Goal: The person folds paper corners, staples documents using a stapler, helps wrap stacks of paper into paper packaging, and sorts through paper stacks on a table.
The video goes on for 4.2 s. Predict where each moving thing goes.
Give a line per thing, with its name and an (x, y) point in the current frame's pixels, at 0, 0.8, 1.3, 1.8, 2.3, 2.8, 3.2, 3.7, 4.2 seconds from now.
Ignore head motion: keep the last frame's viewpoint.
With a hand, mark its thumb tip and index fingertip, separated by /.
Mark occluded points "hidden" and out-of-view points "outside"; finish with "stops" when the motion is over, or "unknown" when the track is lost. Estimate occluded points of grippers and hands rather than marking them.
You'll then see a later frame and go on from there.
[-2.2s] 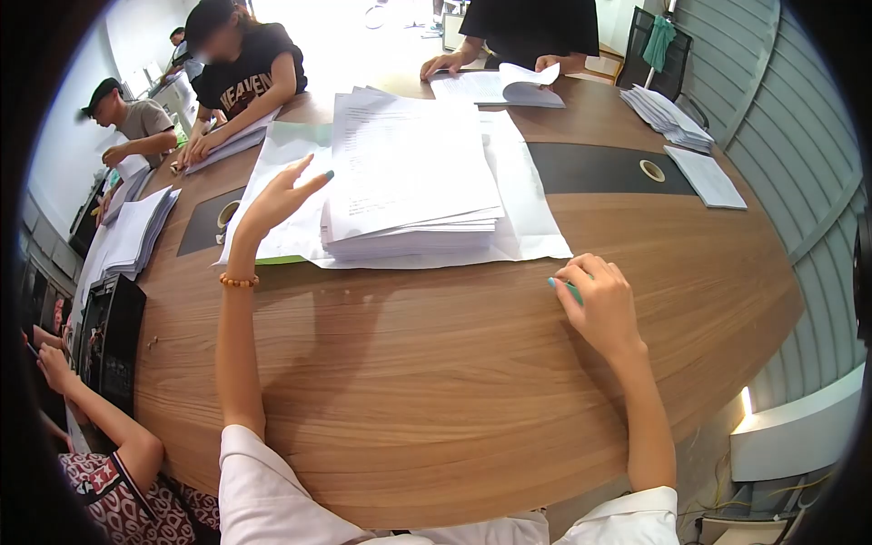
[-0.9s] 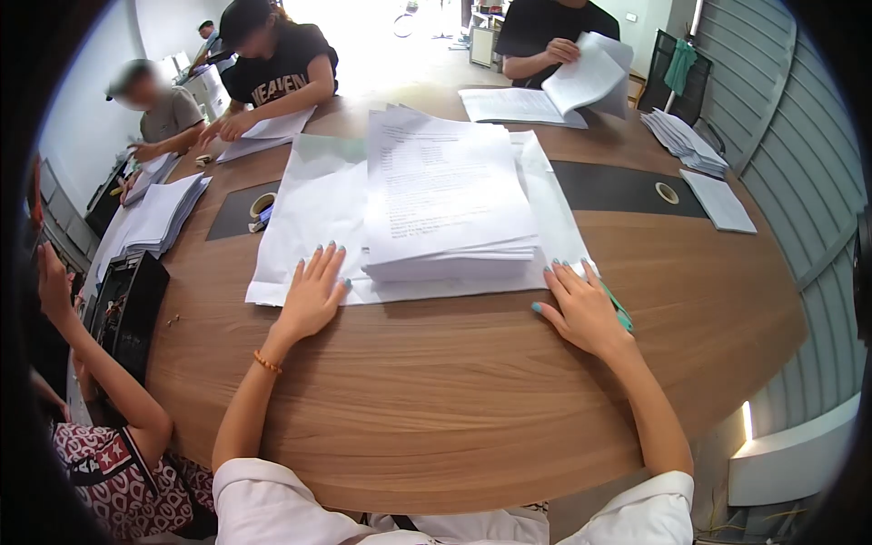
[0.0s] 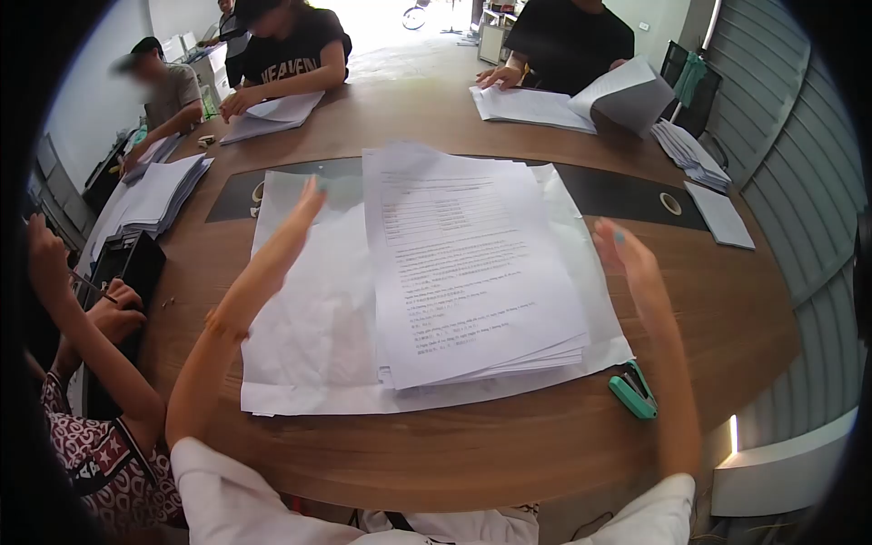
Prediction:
left hand: (330, 191)/(309, 183) (423, 155)/(424, 132) (419, 144)/(408, 139) (405, 144)/(417, 151) (400, 138)/(416, 149) (391, 147)/(401, 153) (390, 152)/(400, 156) (347, 157)/(362, 147) (342, 273)/(367, 258)
right hand: (611, 236)/(599, 224) (527, 208)/(539, 189) (539, 198)/(543, 182) (556, 164)/(545, 162) (556, 155)/(532, 152) (530, 161)/(513, 155) (515, 172)/(507, 162) (580, 165)/(559, 161) (607, 248)/(566, 244)

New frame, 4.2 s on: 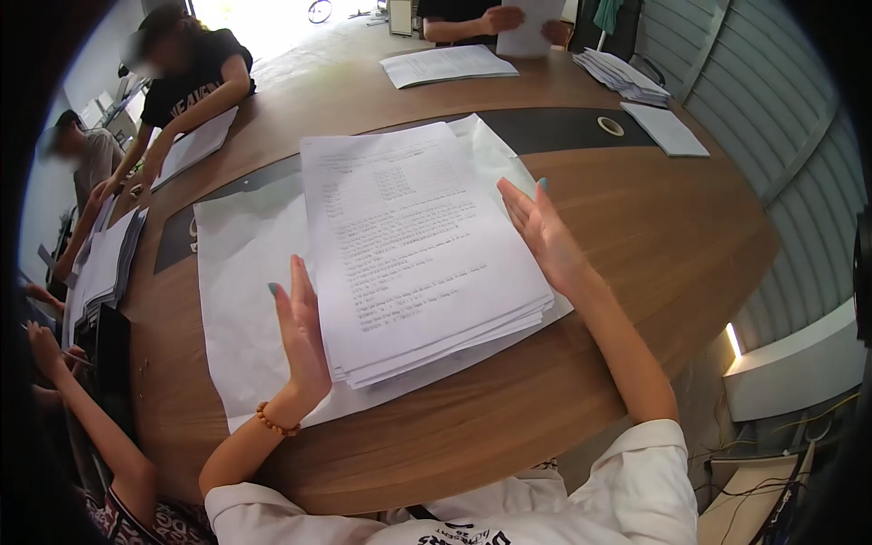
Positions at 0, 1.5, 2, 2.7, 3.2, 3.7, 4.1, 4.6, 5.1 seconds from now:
left hand: (272, 282)/(301, 258) (274, 316)/(277, 234) (375, 391)/(388, 341) (374, 391)/(374, 340) (285, 363)/(250, 250) (256, 289)/(275, 254) (80, 382)/(117, 202) unknown
right hand: (543, 180)/(501, 188) (594, 268)/(620, 221) (515, 347)/(498, 307) (516, 341)/(503, 284) (488, 403)/(486, 369) (391, 407)/(356, 372) (543, 346)/(508, 205) (651, 390)/(611, 318) (604, 347)/(568, 299)

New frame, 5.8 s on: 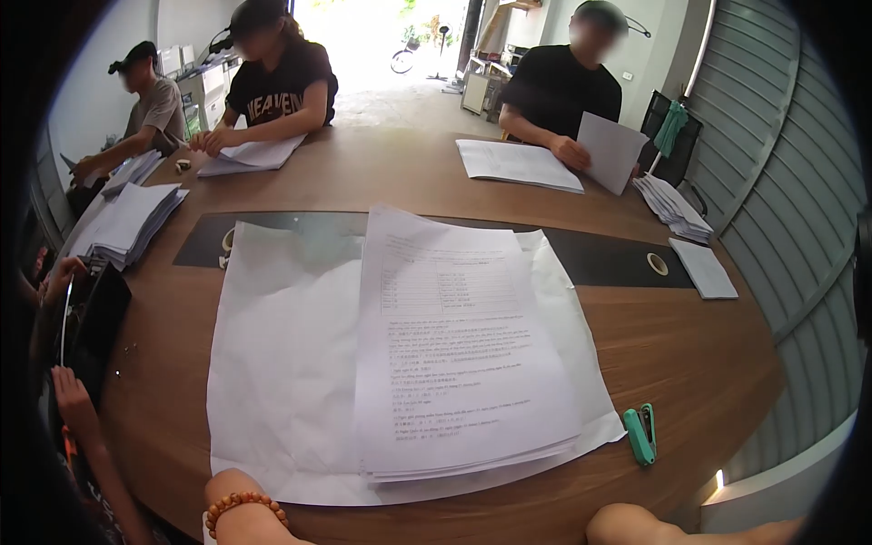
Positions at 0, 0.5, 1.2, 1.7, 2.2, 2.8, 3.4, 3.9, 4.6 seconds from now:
right hand: (623, 483)/(597, 447) (624, 476)/(595, 445) (682, 497)/(643, 473) unknown

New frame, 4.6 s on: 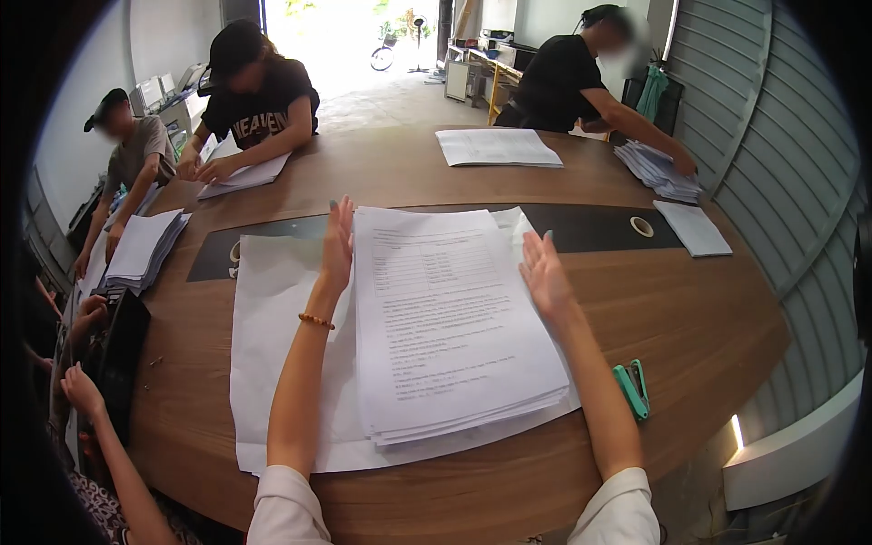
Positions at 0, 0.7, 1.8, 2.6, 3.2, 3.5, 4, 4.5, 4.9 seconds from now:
green and white paper ream wrapper: (341, 352) (341, 352) (341, 352) (343, 353) (332, 355) (335, 352) (346, 368) stops
left hand: (337, 203)/(348, 197) (324, 309)/(354, 305) (328, 328)/(370, 314) (244, 394)/(248, 403) (245, 395)/(249, 406) (246, 396)/(249, 407) (309, 349)/(327, 342) (350, 345)/(366, 349) (335, 301)/(357, 296)
right hand: (544, 234)/(526, 232) (535, 274)/(500, 277) (535, 277)/(501, 280) (327, 439)/(355, 417) (345, 426)/(372, 407) (350, 427)/(375, 408) (508, 299)/(501, 285) (572, 301)/(534, 312) (563, 273)/(521, 279)

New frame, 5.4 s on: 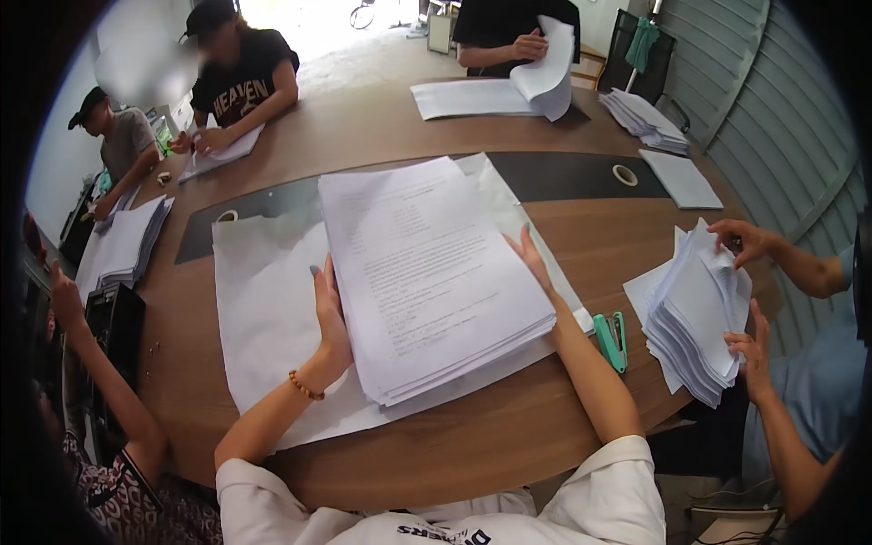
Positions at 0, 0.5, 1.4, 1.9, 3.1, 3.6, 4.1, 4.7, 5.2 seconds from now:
thick stack of printed papers: (429, 272) (435, 273) (428, 276) (426, 272) (417, 287) (458, 259) stops
green and white paper ream wrapper: (300, 313) (300, 313) (300, 313) (300, 313) (310, 344) (408, 300) (401, 287) (390, 277) (315, 310)
left hand: (315, 265)/(343, 248) (306, 277)/(338, 262) (318, 286)/(340, 268) (317, 208)/(301, 197) (312, 206)/(321, 219) (439, 234)/(431, 255) (357, 220)/(344, 189) (292, 188)/(311, 178) (280, 214)/(313, 203)
right hand: (520, 224)/(478, 229) (530, 217)/(487, 227) (528, 227)/(490, 223) (490, 191)/(490, 184) (457, 290)/(441, 256) (510, 303)/(497, 272) (449, 395)/(437, 341) (447, 211)/(430, 207) (291, 225)/(273, 222)

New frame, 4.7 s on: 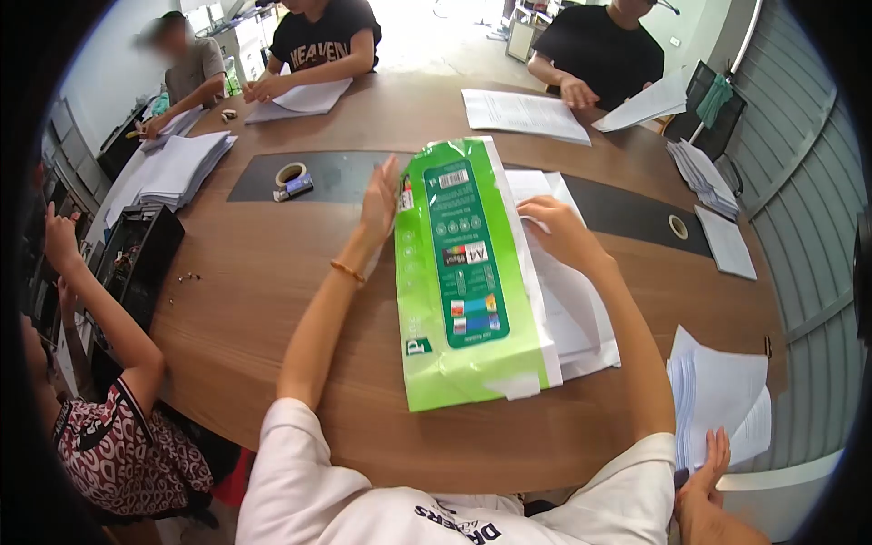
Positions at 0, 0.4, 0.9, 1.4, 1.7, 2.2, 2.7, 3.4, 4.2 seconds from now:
thick stack of printed papers: (548, 279) (548, 279) (482, 271) (507, 269) (502, 272) (494, 271) (490, 274) (491, 276) (490, 285)
green and white paper ream wrapper: (466, 272) (381, 285) (383, 284) (392, 295) stops
left hand: (381, 160)/(397, 154) (359, 182)/(393, 179) (327, 191)/(357, 184) (140, 208)/(159, 189) (382, 187)/(387, 202) (409, 170)/(422, 165) stops
right hand: (530, 225)/(515, 216) (372, 196)/(353, 188) (419, 183)/(423, 154) (571, 146)/(564, 144) (555, 169)/(543, 173) (540, 176)/(521, 166) (533, 172)/(517, 171) (531, 181)/(517, 171) (540, 171)/(518, 171)

